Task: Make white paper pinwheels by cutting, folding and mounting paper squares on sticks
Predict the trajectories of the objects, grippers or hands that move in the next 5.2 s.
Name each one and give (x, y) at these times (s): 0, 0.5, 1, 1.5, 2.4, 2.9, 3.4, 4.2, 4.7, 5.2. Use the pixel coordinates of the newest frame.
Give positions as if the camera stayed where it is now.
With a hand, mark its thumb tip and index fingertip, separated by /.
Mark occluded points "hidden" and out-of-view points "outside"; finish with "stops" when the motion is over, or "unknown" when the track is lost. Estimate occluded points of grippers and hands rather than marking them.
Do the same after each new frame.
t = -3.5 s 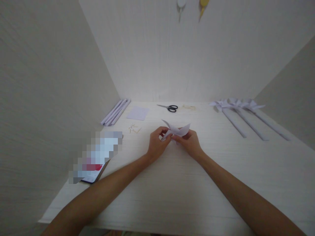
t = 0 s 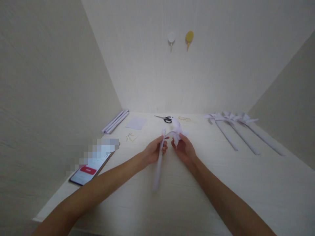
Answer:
white paper pinwheel head: (175, 132) (175, 132) (172, 134) (169, 134) (168, 136) (168, 135) (168, 134) (159, 129) (160, 127) (163, 125)
rolled white paper stick: (159, 162) (157, 167) (156, 168) (156, 169) (154, 169) (154, 170) (155, 168) (157, 162) (160, 160) (160, 158)
left hand: (164, 137)/(168, 138) (164, 140)/(170, 139) (166, 140)/(168, 143) (166, 140)/(168, 142) (166, 141)/(167, 143) (166, 141)/(167, 144) (165, 141)/(167, 141) (159, 135)/(161, 138) (160, 135)/(163, 138) (164, 140)/(167, 136)
right hand: (178, 133)/(179, 134) (178, 133)/(177, 134) (174, 134)/(173, 136) (172, 134)/(172, 137) stops

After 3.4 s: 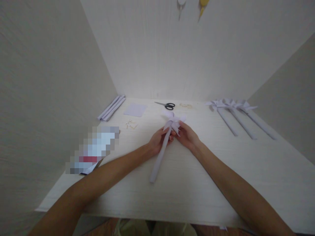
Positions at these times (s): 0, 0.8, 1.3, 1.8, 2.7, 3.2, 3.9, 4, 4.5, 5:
white paper pinwheel head: (173, 122) (164, 116) (165, 114) (168, 112) (169, 113) (176, 116) (171, 114) stops
rolled white paper stick: (160, 155) (162, 149) (166, 148) (165, 145) (165, 146) (161, 146) (162, 143) stops
left hand: (170, 129)/(172, 129) (163, 123)/(166, 126) (165, 123)/(168, 125) (169, 127)/(172, 123) (171, 128)/(171, 128) (172, 129)/(173, 131) (168, 126)/(172, 123) stops

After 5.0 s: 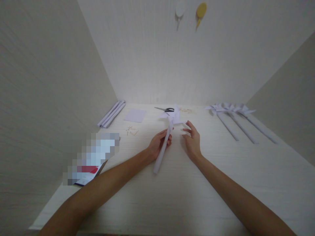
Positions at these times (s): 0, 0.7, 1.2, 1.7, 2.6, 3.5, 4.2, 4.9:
white paper pinwheel head: (171, 119) (172, 119) (171, 118) (172, 118) (171, 119) (169, 116) (167, 110) (269, 117)
rolled white paper stick: (162, 149) (163, 149) (163, 149) (163, 149) (162, 149) (163, 147) (173, 143) (281, 145)
right hand: (185, 136)/(187, 121) (186, 137)/(186, 127) (183, 139)/(178, 135) (182, 140)/(176, 135) (187, 135)/(189, 121) (175, 138)/(178, 140) (173, 144)/(178, 148) (274, 147)/(279, 146)

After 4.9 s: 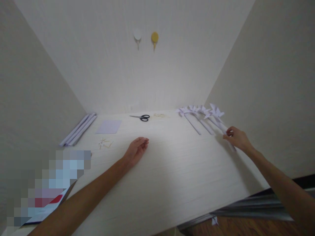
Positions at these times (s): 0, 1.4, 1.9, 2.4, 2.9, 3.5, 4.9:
white paper pinwheel head: (216, 114) (209, 116) (209, 116) (208, 117) (208, 117) (204, 117) (204, 117)
rolled white paper stick: (226, 133) (222, 131) (222, 131) (221, 130) (220, 131) stops
left hand: (145, 140)/(145, 140) (145, 140)/(144, 140) (146, 140)/(143, 140) (146, 139)/(144, 140) (146, 139)/(144, 141) (143, 137)/(141, 145) (117, 130)/(114, 129)
right hand: (223, 136)/(226, 134) (223, 134)/(223, 133) (222, 133)/(223, 132) (221, 132)/(224, 132) (213, 128)/(215, 128) (149, 135)/(152, 144) (144, 140)/(149, 148)

